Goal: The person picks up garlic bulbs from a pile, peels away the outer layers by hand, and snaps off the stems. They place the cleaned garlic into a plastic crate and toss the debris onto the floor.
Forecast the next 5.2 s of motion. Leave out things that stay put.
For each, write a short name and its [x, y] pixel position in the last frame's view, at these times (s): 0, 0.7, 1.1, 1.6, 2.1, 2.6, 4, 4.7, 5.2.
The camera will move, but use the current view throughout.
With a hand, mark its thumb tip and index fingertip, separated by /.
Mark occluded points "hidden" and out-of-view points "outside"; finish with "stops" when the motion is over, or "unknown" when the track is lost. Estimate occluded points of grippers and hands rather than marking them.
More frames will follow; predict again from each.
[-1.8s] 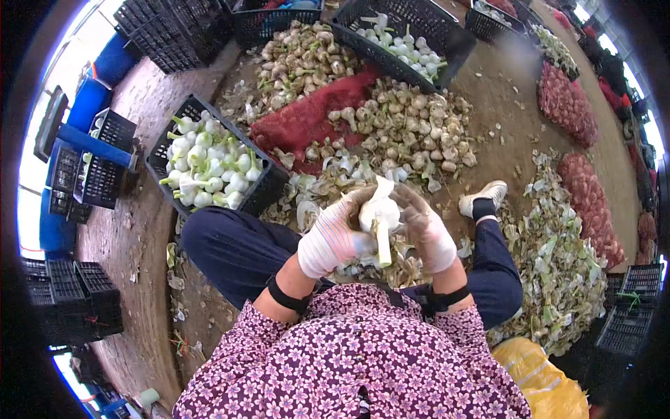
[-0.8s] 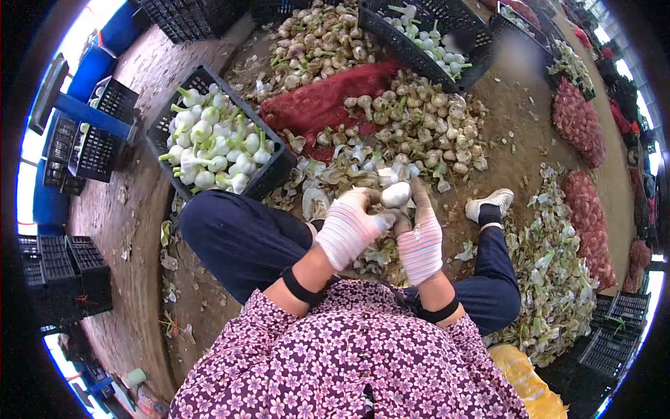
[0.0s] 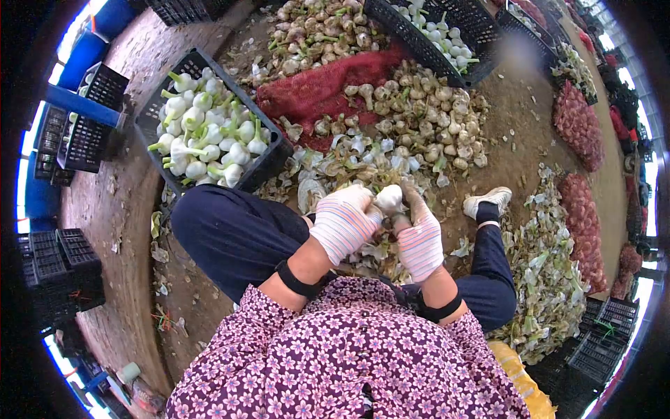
garlic bulb with stem: [388, 198] [388, 199] [236, 132] [238, 155] [238, 155] [238, 155] hidden hidden hidden
garlic bulb with stem: hidden hidden hidden [369, 93] [382, 113] [392, 176] [412, 223] [411, 229] [412, 236]
left hand: [369, 204]/[367, 199] [346, 164]/[351, 164] [366, 189]/[368, 190] [374, 182]/[374, 185] [373, 177]/[365, 170] [398, 198]/[390, 154] [423, 252]/[417, 197] [420, 250]/[417, 211] [414, 244]/[411, 212]
right hand: [401, 219]/[405, 183] [391, 202]/[379, 183] [348, 100]/[345, 84] [373, 95]/[365, 86] [389, 116]/[388, 105] [407, 171]/[401, 166] [423, 233]/[412, 216] [435, 218]/[429, 209] [432, 242]/[445, 216]

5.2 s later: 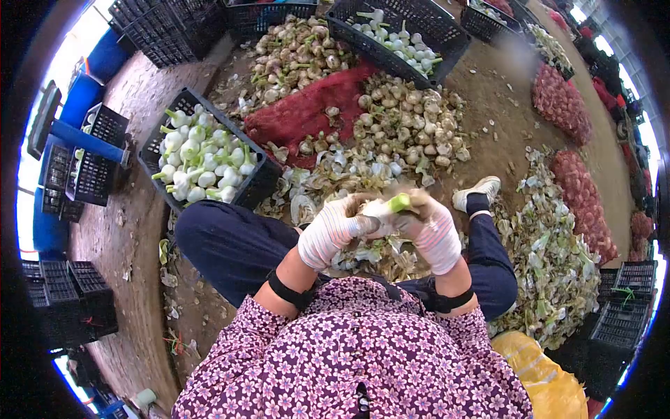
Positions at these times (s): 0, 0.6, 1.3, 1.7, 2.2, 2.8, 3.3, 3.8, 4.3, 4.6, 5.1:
garlic bulb with stem: [377, 217] [377, 226] [362, 215] [345, 195] [359, 205] [381, 205] [380, 217] [374, 223] [370, 201] [384, 187] [372, 196]
left hand: [376, 221]/[377, 199] [376, 252]/[386, 205] [368, 232]/[358, 201] [346, 209]/[348, 190] [350, 220]/[358, 182] [374, 223]/[368, 181] [354, 211]/[354, 205] [355, 221]/[358, 210] [346, 199]/[346, 199] [310, 178]/[311, 178] [318, 181]/[319, 176]
right hand: [396, 220]/[401, 193] [411, 190]/[411, 182] [374, 246]/[373, 235] [420, 233]/[421, 216] [384, 199]/[379, 191] [386, 214]/[380, 188] [381, 228]/[374, 194] [382, 226]/[366, 196] [373, 216]/[376, 188] [382, 208]/[372, 181] [370, 206]/[361, 189]

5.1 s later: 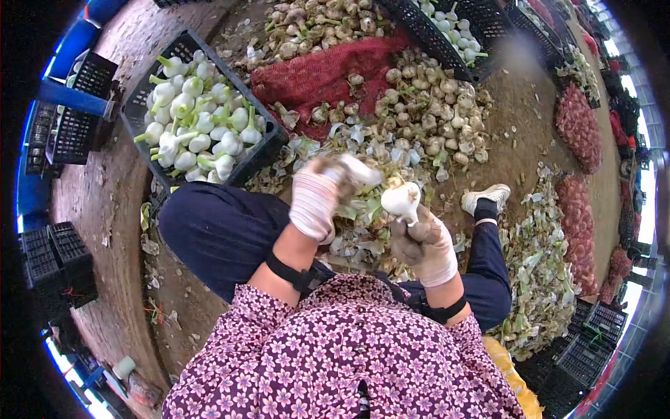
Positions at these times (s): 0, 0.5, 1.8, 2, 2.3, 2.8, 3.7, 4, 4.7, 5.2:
garlic bulb with stem: [401, 200] [385, 193] [370, 211] [368, 196] [297, 155] [195, 161] hidden hidden hidden hidden
garlic bulb with stem: hidden hidden hidden hidden hidden [386, 126] [391, 195] [397, 200] [403, 224] [411, 211]
left hand: [346, 176]/[347, 169] [373, 181]/[384, 176] [369, 194]/[377, 162] [358, 171]/[364, 155] [336, 166]/[342, 157] [364, 177]/[359, 170] [397, 225]/[402, 170] [406, 238]/[411, 182] [426, 272]/[425, 209] [414, 235]/[410, 196]
right hand: [411, 227]/[400, 200] [390, 236]/[383, 220] [392, 205]/[396, 177] [370, 203]/[378, 168] [327, 160]/[333, 117] [377, 124]/[388, 118] [416, 195]/[401, 181] [421, 214]/[409, 198] [434, 212]/[429, 200] [427, 237]/[432, 199]

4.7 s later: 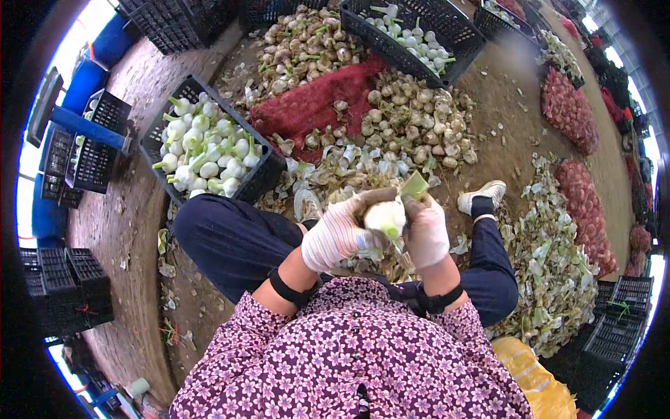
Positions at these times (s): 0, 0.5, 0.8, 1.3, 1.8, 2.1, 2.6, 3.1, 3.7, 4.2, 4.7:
garlic bulb with stem: [384, 217] [390, 205] [385, 214] [376, 201] [355, 217] [311, 160] [244, 146] stops
garlic bulb with stem: hidden hidden hidden hidden hidden hidden [327, 142] [359, 173] [375, 200] [380, 189] [387, 215]
left hand: [390, 238]/[388, 189] [383, 215]/[377, 184] [369, 216]/[365, 214] [341, 183]/[347, 184] [348, 183]/[352, 184] [315, 176]/[325, 175] [331, 171]/[324, 166] [366, 189]/[360, 155] [392, 220]/[381, 181] [362, 185]/[369, 178] [395, 225]/[395, 181]
right hand: [404, 197]/[399, 188] [397, 216]/[400, 185] [394, 228]/[388, 190] [373, 214]/[373, 185] [357, 221]/[349, 193] [308, 153]/[311, 129] [338, 141]/[337, 138] [366, 167]/[366, 158] [391, 203]/[383, 192] [396, 200]/[395, 184] [403, 193]/[398, 189]

